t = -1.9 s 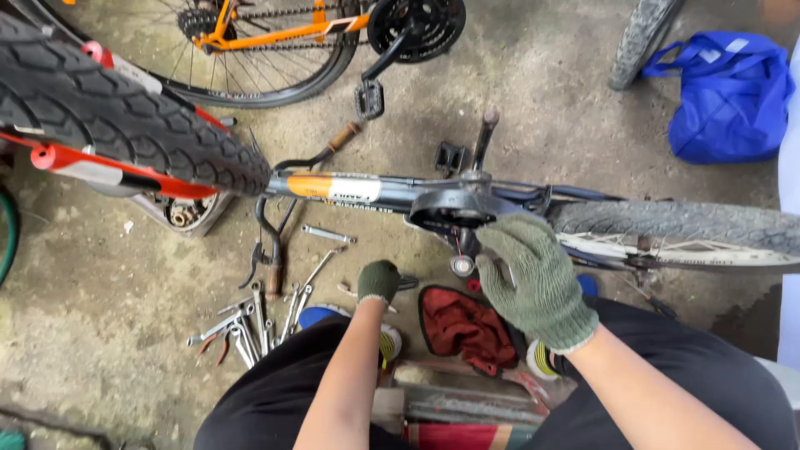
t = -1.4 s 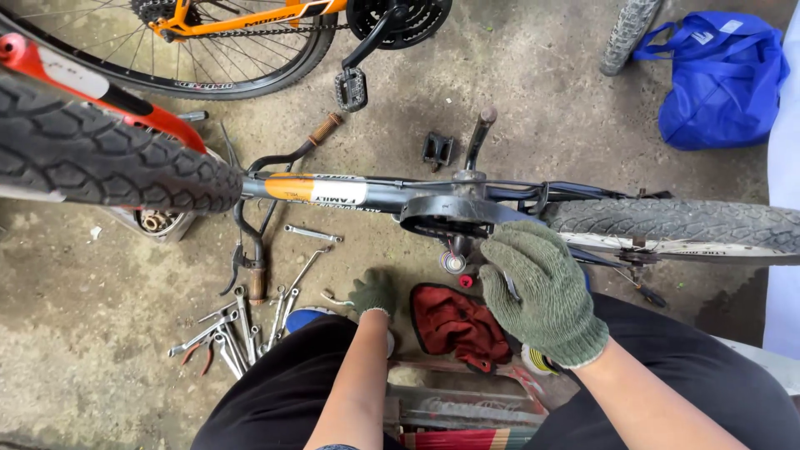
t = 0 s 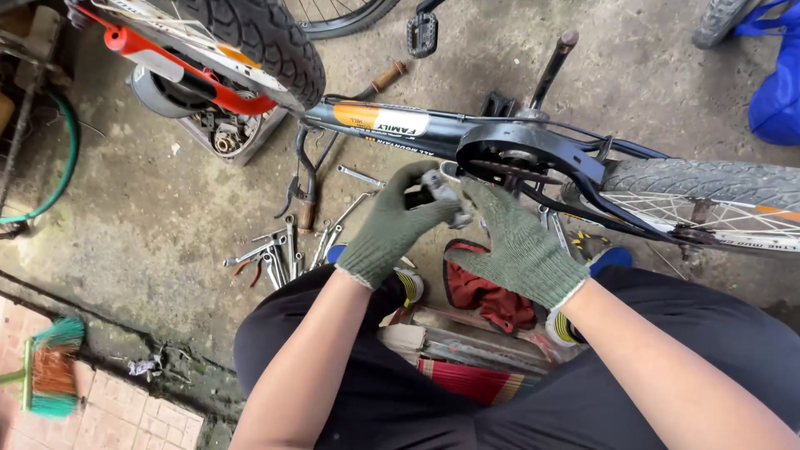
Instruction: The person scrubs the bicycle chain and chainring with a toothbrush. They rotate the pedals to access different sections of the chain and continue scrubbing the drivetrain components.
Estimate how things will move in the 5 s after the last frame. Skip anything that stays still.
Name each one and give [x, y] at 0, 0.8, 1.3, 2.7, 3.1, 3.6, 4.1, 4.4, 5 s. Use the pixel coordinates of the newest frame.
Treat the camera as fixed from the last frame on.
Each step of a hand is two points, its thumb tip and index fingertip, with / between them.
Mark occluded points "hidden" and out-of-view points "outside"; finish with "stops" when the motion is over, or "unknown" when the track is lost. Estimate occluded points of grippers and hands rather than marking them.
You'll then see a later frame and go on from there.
dark gray bicycle pedal: [444, 198] [462, 194] [419, 144] [411, 134] [401, 91] [429, 93] [428, 95] [437, 115] [422, 145]
white and teal toothbrush: [408, 261] [408, 261] [408, 261] [438, 208] [463, 79] hidden [587, 35] [568, 123] [668, 201]
left hand: [459, 205]/[436, 165] [446, 208]/[443, 183] [418, 154]/[404, 112] [422, 124]/[406, 112] [387, 72]/[379, 60] [433, 88]/[421, 77] [432, 85]/[416, 83] [446, 117]/[428, 112] [418, 140]/[400, 112]
right hand: [452, 255]/[465, 181] [477, 214]/[488, 167] [436, 270]/[441, 257] [460, 250]/[466, 236] [500, 214]/[499, 180] [524, 154]/[538, 112] [521, 165]/[539, 133] [516, 164]/[516, 132] [547, 161]/[554, 134]

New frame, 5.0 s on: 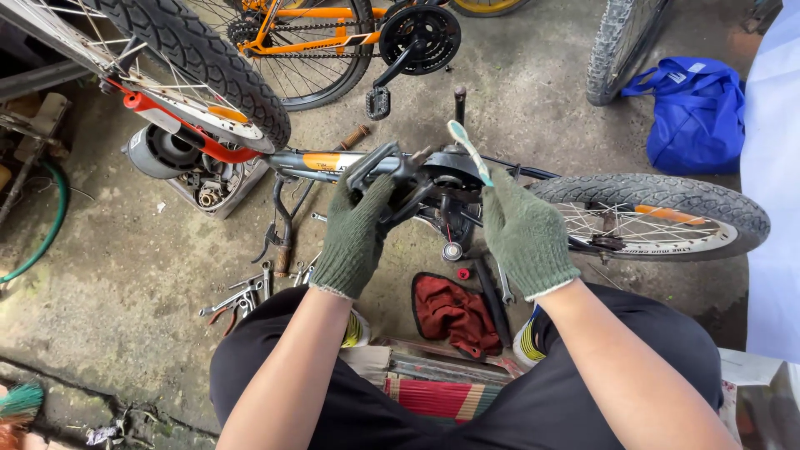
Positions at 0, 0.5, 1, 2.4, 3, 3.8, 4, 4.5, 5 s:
white and teal toothbrush: [475, 156] [468, 157] [439, 183] [464, 178] [453, 178] [450, 188] [475, 162] [452, 181] [450, 185]
left hand: [386, 179]/[372, 160] [394, 174]/[385, 159] [386, 176]/[373, 160] [403, 198]/[391, 207] [412, 186]/[388, 188] [398, 185]/[387, 184] stops
right hand: [487, 191]/[490, 170] [486, 189]/[483, 166] [453, 207]/[447, 182] [480, 214]/[483, 191] [467, 202]/[470, 177] [467, 210]/[463, 184] [486, 192]/[489, 171] [471, 203]/[468, 182] [467, 211]/[462, 186]

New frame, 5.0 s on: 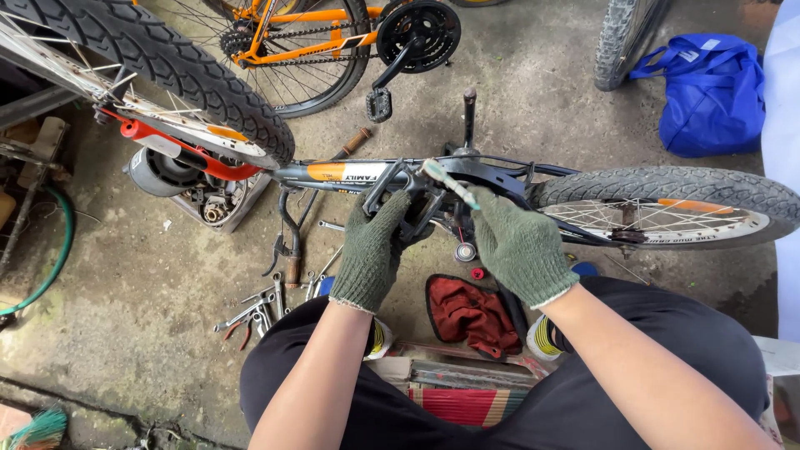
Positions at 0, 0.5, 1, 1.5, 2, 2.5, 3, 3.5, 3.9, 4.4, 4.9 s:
dark gray bicycle pedal: [404, 199] [399, 202] [390, 192] [377, 179] [399, 191] [401, 191] [409, 191] [414, 191] [403, 188] stops
white and teal toothbrush: [455, 188] [458, 187] [461, 187] [469, 185] [463, 186] [459, 182] [463, 176] [459, 176] [468, 175] [459, 173] [462, 172]
left hand: [404, 190]/[390, 194] [393, 190]/[374, 169] [387, 177]/[376, 163] [368, 168]/[355, 155] [393, 181]/[384, 166] [396, 177]/[380, 159] [405, 177]/[386, 158] [409, 182]/[388, 160] [398, 177]/[377, 156] stops
right hand: [474, 213]/[468, 188] [481, 216]/[479, 188] [479, 218]/[477, 192] [490, 219]/[491, 191] [489, 223]/[479, 186] [484, 218]/[479, 185] [482, 207]/[476, 177] [477, 204]/[470, 174] [480, 201]/[477, 175] [479, 200]/[470, 169] [478, 199]/[478, 165]

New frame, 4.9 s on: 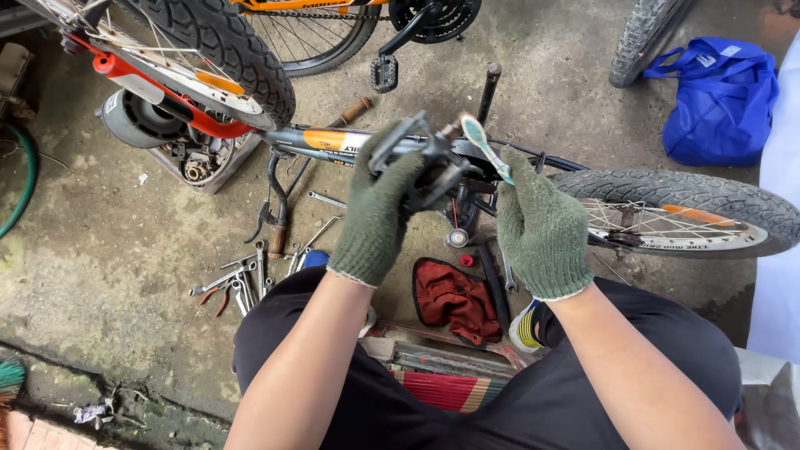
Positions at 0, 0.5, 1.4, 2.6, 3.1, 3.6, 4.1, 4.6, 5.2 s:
dark gray bicycle pedal: [420, 161] [421, 160] [393, 146] [410, 143] [412, 147] [406, 146] [403, 146] [420, 146] [417, 150]
white and teal toothbrush: [490, 153] [492, 151] [492, 151] [500, 143] [502, 149] [483, 163] [467, 164] [481, 155] [468, 167]
left hand: [416, 151]/[395, 125] [415, 147]/[399, 124] [383, 136]/[374, 119] [401, 147]/[392, 125] [408, 133]/[397, 117] [386, 147]/[392, 119] [388, 133]/[390, 118] [411, 135]/[403, 121] [405, 139]/[395, 113]
right hand: [502, 184]/[508, 146] [504, 186]/[502, 152] [505, 184]/[509, 156] [509, 188]/[506, 163] [502, 194]/[503, 166] [488, 203]/[480, 177] [474, 197]/[476, 172] [486, 190]/[489, 165] [482, 216]/[465, 204]

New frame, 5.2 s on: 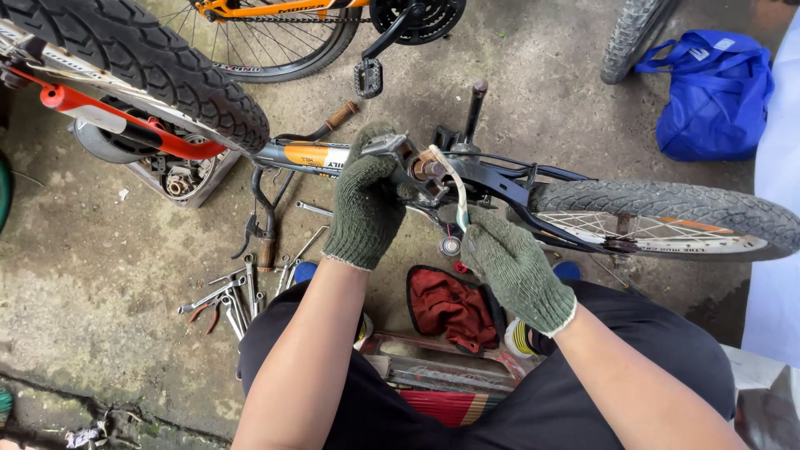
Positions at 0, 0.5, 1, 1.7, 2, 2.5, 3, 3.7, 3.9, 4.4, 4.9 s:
dark gray bicycle pedal: [404, 169] [400, 150] [420, 156] [460, 267] [452, 263] [418, 234] [424, 227] [423, 232] [433, 234] [436, 237] [435, 240]
white and teal toothbrush: [458, 185] [465, 164] [506, 152] [489, 225] [509, 217] [477, 250] [464, 231] [470, 249] [464, 254] [471, 244] [478, 234]
left hand: [390, 158]/[379, 130] [394, 138]/[376, 113] [429, 158]/[403, 142] [471, 285]/[454, 262] [472, 278]/[448, 262] [441, 244]/[415, 243] [439, 238]/[422, 229] [437, 235]/[418, 227] [447, 237]/[428, 231] [450, 238]/[432, 237] [446, 241]/[434, 241]
right hand: [474, 237]/[456, 223] [473, 210]/[455, 201] [505, 214]/[485, 204] [472, 273]/[487, 242] [501, 267]/[513, 234] [482, 291]/[478, 272] [484, 282]/[476, 261] [469, 284]/[479, 261] [488, 281]/[489, 255] [497, 271]/[496, 248] [498, 268]/[501, 244]

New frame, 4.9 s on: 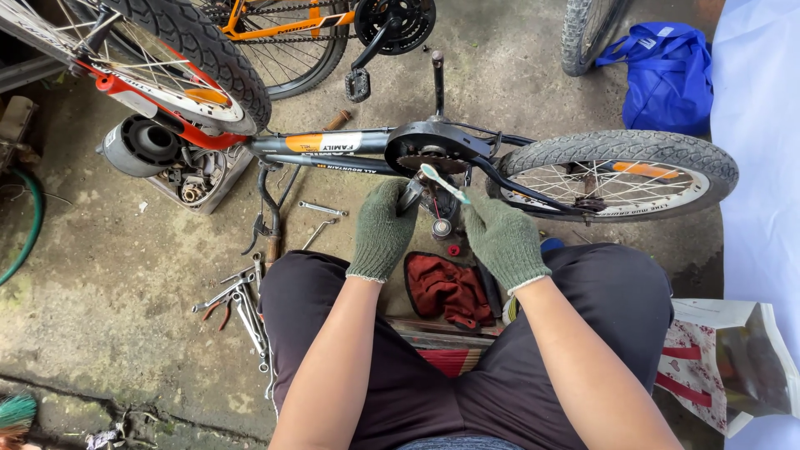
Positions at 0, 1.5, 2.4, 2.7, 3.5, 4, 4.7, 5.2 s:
white and teal toothbrush: [448, 186] [459, 173] [443, 190] [464, 178] [460, 175] [475, 168] [471, 170] [464, 175]
right hand: [467, 213]/[467, 193] [473, 200]/[474, 180] [464, 217]/[464, 202] [479, 209]/[481, 191] [476, 204]/[474, 183] [484, 197]/[484, 178] [485, 198]/[485, 177] [484, 201]/[480, 183]

